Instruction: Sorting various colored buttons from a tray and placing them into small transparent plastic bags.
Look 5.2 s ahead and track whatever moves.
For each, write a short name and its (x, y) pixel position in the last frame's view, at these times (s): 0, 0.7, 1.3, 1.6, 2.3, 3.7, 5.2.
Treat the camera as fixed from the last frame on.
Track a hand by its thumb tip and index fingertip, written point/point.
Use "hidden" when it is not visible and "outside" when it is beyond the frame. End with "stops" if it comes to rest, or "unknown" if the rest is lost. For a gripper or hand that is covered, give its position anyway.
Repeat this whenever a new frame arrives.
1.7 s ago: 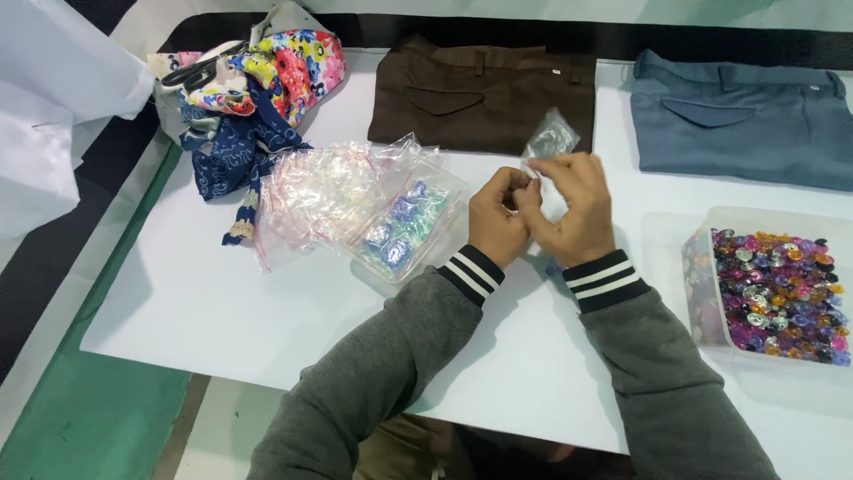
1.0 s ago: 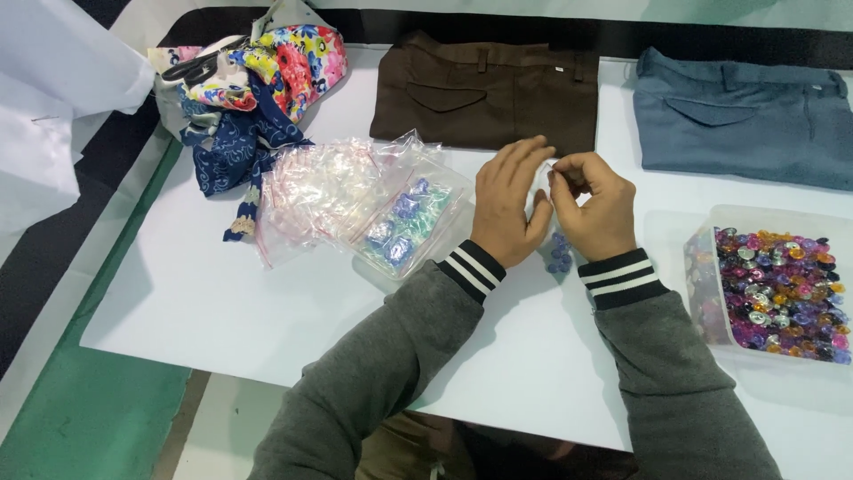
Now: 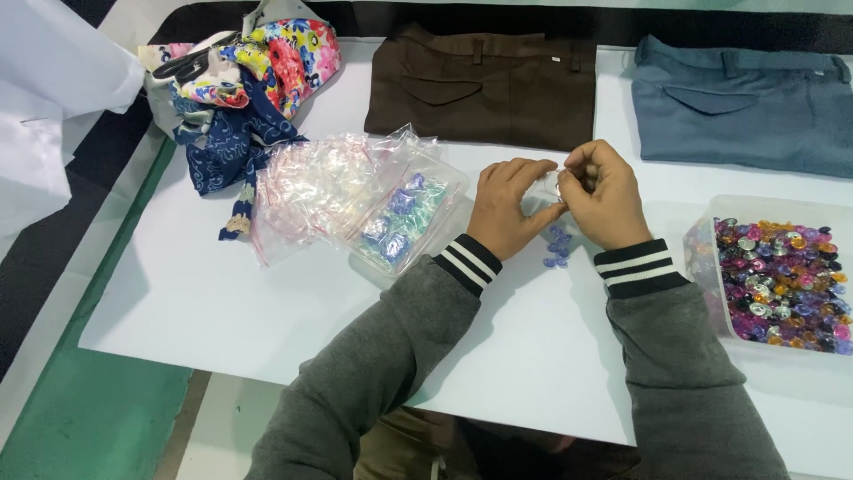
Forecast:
bunch of blue buttons: (557, 245) (558, 238) (551, 245) (582, 193) (533, 205) stops
left hand: (565, 205)/(557, 164) (556, 189)/(538, 162) (559, 193)/(540, 162) (559, 197)/(543, 165) (567, 209)/(554, 174) (555, 204)/(541, 176) (556, 213)/(550, 181)
right hand: (565, 174)/(565, 168) (561, 254)/(554, 222) (563, 236)/(558, 224) (574, 200)/(575, 189) (559, 186)/(554, 179) (571, 206)/(567, 198) (565, 231)/(567, 212)

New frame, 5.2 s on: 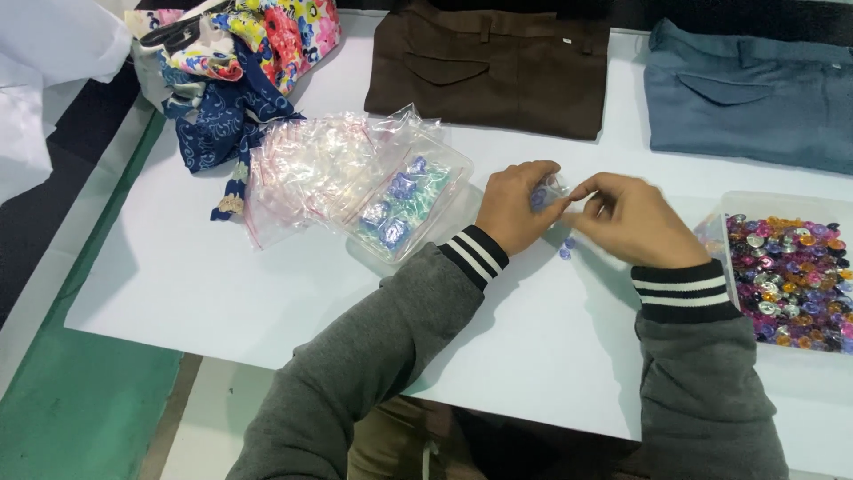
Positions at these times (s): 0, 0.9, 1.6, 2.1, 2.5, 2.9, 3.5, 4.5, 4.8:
small transparent zip bag: (549, 193) (554, 201) (560, 213) (565, 219) (572, 228) (570, 215) (563, 217) (557, 184) (551, 171)
bunch of blue buttons: (542, 196) (548, 205) (556, 218) (568, 238) (575, 241) (573, 223) (560, 225) (552, 211) (519, 196)
left hand: (563, 203)/(557, 169) (570, 208)/(568, 175) (575, 224)/(583, 180) (573, 207)/(566, 203) (571, 206)/(563, 212) (566, 192)/(566, 192) (558, 194)/(559, 193) (537, 175)/(535, 179) (530, 168)/(528, 175)
right hand: (573, 221)/(575, 201) (580, 200)/(579, 193) (578, 208)/(573, 208) (583, 203)/(574, 213) (582, 202)/(578, 211) (586, 188)/(580, 173) (571, 197)/(573, 193) (552, 191)/(553, 192) (539, 199)/(546, 208)

